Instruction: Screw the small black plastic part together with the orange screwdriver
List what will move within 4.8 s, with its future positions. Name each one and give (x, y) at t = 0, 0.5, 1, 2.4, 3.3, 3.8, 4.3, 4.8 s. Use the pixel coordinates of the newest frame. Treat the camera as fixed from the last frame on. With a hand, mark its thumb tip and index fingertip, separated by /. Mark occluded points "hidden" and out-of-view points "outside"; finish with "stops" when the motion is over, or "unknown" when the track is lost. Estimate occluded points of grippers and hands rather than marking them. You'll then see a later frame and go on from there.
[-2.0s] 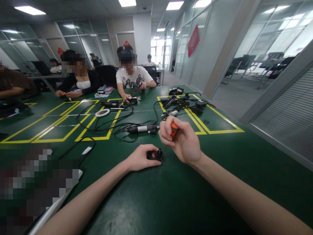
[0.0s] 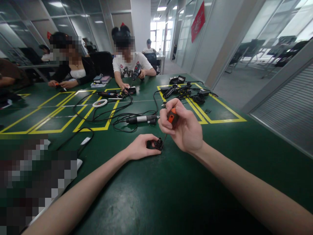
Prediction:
right hand: (173, 105)/(172, 113) (176, 101)/(171, 115) (176, 98)/(168, 120) (172, 106)/(170, 118) (172, 103)/(171, 126) (171, 104)/(170, 126) (173, 105)/(170, 119) (172, 107)/(170, 120)

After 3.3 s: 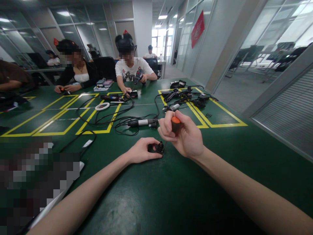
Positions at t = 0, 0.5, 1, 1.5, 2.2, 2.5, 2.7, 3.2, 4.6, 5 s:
right hand: (173, 109)/(172, 130) (172, 110)/(171, 130) (174, 110)/(171, 123) (173, 112)/(171, 124) (176, 109)/(171, 123) (172, 111)/(173, 123) (172, 111)/(172, 123) (176, 107)/(170, 123) (176, 103)/(170, 129) (172, 109)/(168, 125)

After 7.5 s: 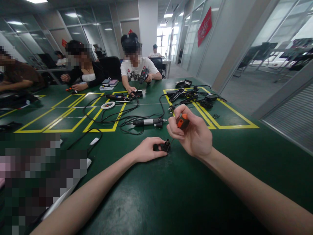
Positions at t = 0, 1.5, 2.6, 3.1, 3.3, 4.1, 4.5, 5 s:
orange and black screwdriver: (181, 124) (178, 122) (173, 127) (176, 129) (178, 130) (176, 129) stops
right hand: (186, 108)/(179, 120) (181, 110)/(173, 122) (166, 141)/(167, 140) (171, 142)/(165, 136) (167, 142)/(166, 138) (169, 142)/(164, 135) (166, 141)/(164, 137) (169, 143)/(164, 138)

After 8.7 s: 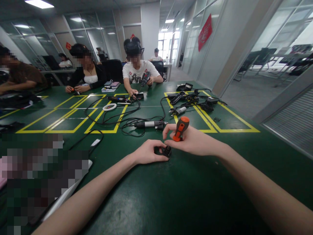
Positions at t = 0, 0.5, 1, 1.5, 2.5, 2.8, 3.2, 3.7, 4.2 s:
orange and black screwdriver: (179, 132) (178, 132) (180, 131) (177, 129) (182, 132) (177, 131) (178, 130) (173, 129) (195, 120)
right hand: (167, 144)/(166, 141) (170, 147)/(164, 140) (166, 144)/(165, 141) (167, 143)/(166, 142) (167, 144)/(167, 140) (170, 144)/(166, 138) (169, 143)/(166, 138) (167, 143)/(165, 141) (179, 135)/(182, 139)

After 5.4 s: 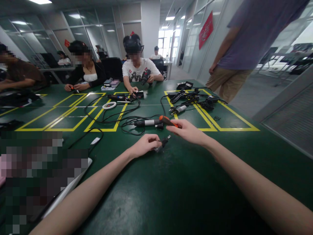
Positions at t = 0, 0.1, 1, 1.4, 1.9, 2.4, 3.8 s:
orange and black screwdriver: (170, 123) (174, 116) (180, 113) (176, 115) (171, 123) (171, 124) (174, 131)
left hand: (163, 145)/(158, 147) (165, 145)/(160, 145) (168, 151)/(163, 141) (170, 156)/(162, 145) (170, 160)/(164, 147) (170, 161)/(164, 148) (168, 161)/(163, 148)
right hand: (165, 128)/(170, 132) (167, 120)/(173, 128) (167, 117)/(171, 121) (166, 122)/(168, 119) (162, 129)/(166, 124) (165, 135)/(160, 108) (174, 120)/(169, 124)

